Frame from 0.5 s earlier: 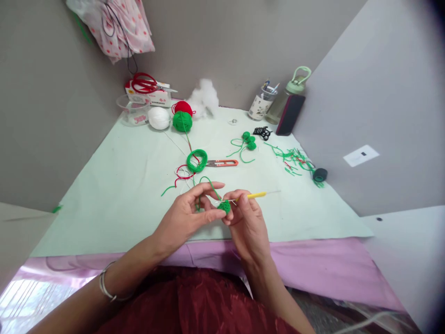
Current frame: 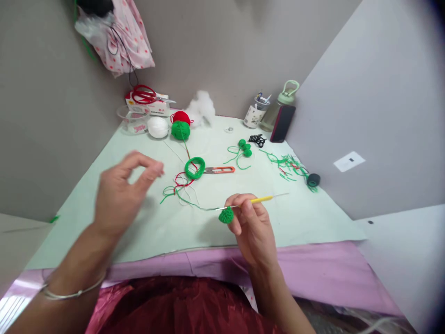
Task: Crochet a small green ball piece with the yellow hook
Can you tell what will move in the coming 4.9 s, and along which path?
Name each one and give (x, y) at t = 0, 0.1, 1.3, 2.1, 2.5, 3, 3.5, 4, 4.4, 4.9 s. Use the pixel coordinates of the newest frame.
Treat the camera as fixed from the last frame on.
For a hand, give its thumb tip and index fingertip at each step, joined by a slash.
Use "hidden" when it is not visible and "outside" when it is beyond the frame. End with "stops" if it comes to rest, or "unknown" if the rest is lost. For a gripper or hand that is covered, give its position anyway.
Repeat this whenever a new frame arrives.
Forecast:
yellow crochet hook: (256, 200) (257, 201) (268, 209) (265, 216) (272, 212) (268, 220) (267, 208) (266, 213) (271, 202) (259, 240)
small green crochet piece: (226, 215) (224, 216) (223, 207) (225, 210) (222, 209) (226, 209) (223, 212) (225, 211) (224, 210) (221, 209)
left hand: (165, 163)/(163, 179) (181, 167)/(177, 195) (228, 206)/(225, 183) (229, 205)/(225, 179) (226, 207)/(225, 186) (229, 204)/(221, 177) (224, 205)/(229, 185) (231, 211)/(227, 186) (226, 207)/(224, 187) (226, 211)/(224, 188)
right hand: (245, 197)/(235, 205) (244, 197)/(234, 205) (238, 199)/(230, 198) (239, 206)/(232, 203) (246, 205)/(238, 204) (243, 210)/(238, 206) (248, 203)/(239, 204) (238, 204)/(232, 203) (254, 199)/(243, 205) (231, 218)/(221, 215)

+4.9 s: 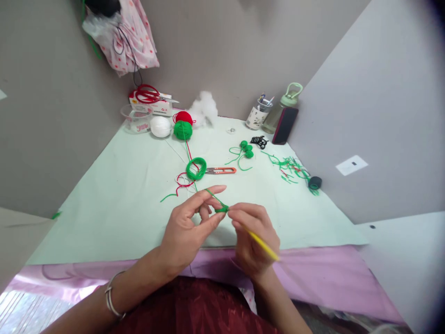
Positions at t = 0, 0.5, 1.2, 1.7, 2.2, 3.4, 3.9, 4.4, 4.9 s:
yellow crochet hook: (260, 242) (267, 217) (266, 210) (272, 223) (254, 247) (265, 213) (256, 225) (261, 216) (266, 199)
left hand: (228, 211)/(226, 189) (228, 209)/(228, 187) (226, 206)/(227, 188) (221, 207)/(224, 190) (228, 204)/(228, 188) (228, 205)/(225, 183) (226, 202)/(223, 180) (228, 206)/(224, 181) (228, 206)/(230, 186)
right hand: (233, 219)/(222, 215) (239, 206)/(230, 206) (241, 203)/(233, 202) (243, 213)/(233, 209) (234, 216)/(224, 211) (237, 207)/(227, 205) (236, 208)/(227, 204) (235, 205)/(226, 202) (251, 197)/(243, 202)

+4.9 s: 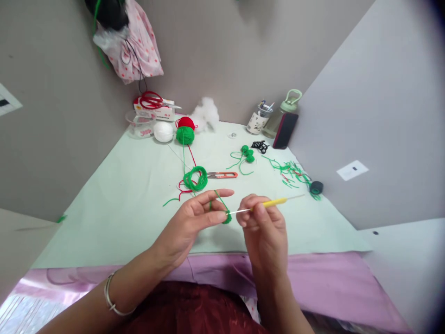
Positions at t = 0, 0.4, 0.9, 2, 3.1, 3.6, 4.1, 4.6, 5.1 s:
yellow crochet hook: (268, 204) (263, 175) (222, 160) (218, 158) (303, 144) (300, 129) (279, 135) (291, 136) (296, 145)
small green crochet piece: (227, 217) (227, 183) (201, 172) (200, 169) (266, 146) (264, 137) (249, 143) (247, 146) (253, 142)
left hand: (231, 211)/(232, 190) (231, 168)/(233, 160) (206, 158)/(208, 158) (196, 165)/(202, 169) (274, 144)/(267, 126) (266, 137)/(265, 127) (252, 141)/(250, 135) (250, 145)/(253, 134) (258, 135)/(256, 134)
right hand: (253, 201)/(245, 206) (233, 172)/(226, 170) (205, 157)/(202, 161) (207, 159)/(201, 159) (279, 138)/(270, 135) (289, 125)/(276, 132) (271, 133)/(262, 136) (275, 137)/(265, 137) (269, 144)/(261, 134)

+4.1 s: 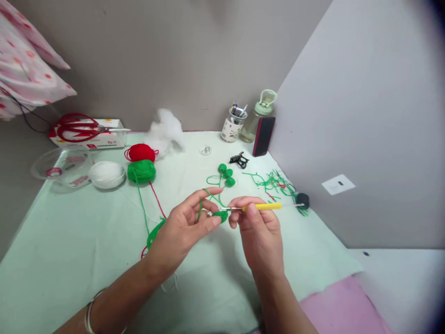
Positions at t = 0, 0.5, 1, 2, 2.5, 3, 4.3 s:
yellow crochet hook: (261, 207) (281, 228) (293, 257) (283, 228) (295, 246) (293, 259) (279, 244)
small green crochet piece: (220, 216) (219, 222) (225, 225) (226, 228) (221, 225) (221, 223) (223, 227)
left hand: (224, 213)/(221, 190) (222, 222)/(224, 196) (230, 223)/(229, 198) (229, 223)/(227, 192) (226, 224)/(226, 198) (226, 222)/(221, 193) (233, 227)/(228, 199)
right hand: (249, 201)/(237, 205) (257, 220)/(241, 226) (250, 232)/(235, 229) (256, 220)/(242, 219) (257, 233)/(241, 234) (252, 235)/(239, 237) (239, 227)/(227, 226)

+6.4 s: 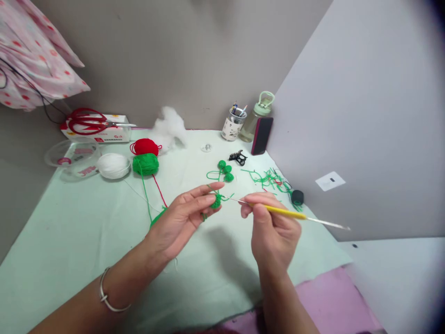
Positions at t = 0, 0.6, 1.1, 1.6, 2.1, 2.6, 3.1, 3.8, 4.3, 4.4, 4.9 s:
yellow crochet hook: (281, 212) (273, 203) (282, 209) (280, 213) (268, 197) (285, 217) (246, 239) (268, 200) (279, 209) (267, 206) (277, 208)
small green crochet piece: (216, 200) (221, 206) (220, 204) (220, 203) (222, 210) (222, 206) (221, 211) (222, 209) (220, 202) (223, 208) (218, 202)
left hand: (223, 197)/(227, 187) (223, 202)/(225, 186) (225, 200)/(228, 186) (224, 199)/(229, 190) (226, 207)/(229, 190) (227, 201)/(230, 188) (225, 199)/(228, 187) (225, 207)/(228, 190) (225, 202)/(227, 187) (227, 204)/(227, 185) (225, 200)/(228, 189)
right hand: (246, 203)/(235, 200) (251, 200)/(238, 202) (253, 204)/(241, 203) (246, 205)/(237, 200) (254, 197)/(241, 201) (249, 208)/(238, 203) (234, 211)/(224, 205) (251, 199)/(238, 202) (251, 204)/(239, 202) (248, 201)/(236, 201) (247, 203)/(238, 200)

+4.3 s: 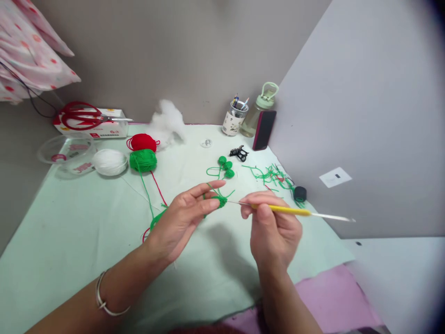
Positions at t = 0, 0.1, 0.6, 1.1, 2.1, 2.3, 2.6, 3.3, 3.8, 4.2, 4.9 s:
yellow crochet hook: (284, 210) (271, 206) (281, 208) (269, 196) (268, 208) (238, 244) (261, 205) (270, 204) (274, 202) stops
right hand: (253, 203)/(240, 202) (249, 200)/(237, 201) (248, 202)/(239, 199) (255, 195)/(242, 198) (238, 202)/(228, 200) (226, 212)/(216, 207) (244, 198)/(235, 198) (248, 198)/(238, 197) (258, 197)/(246, 198) stops

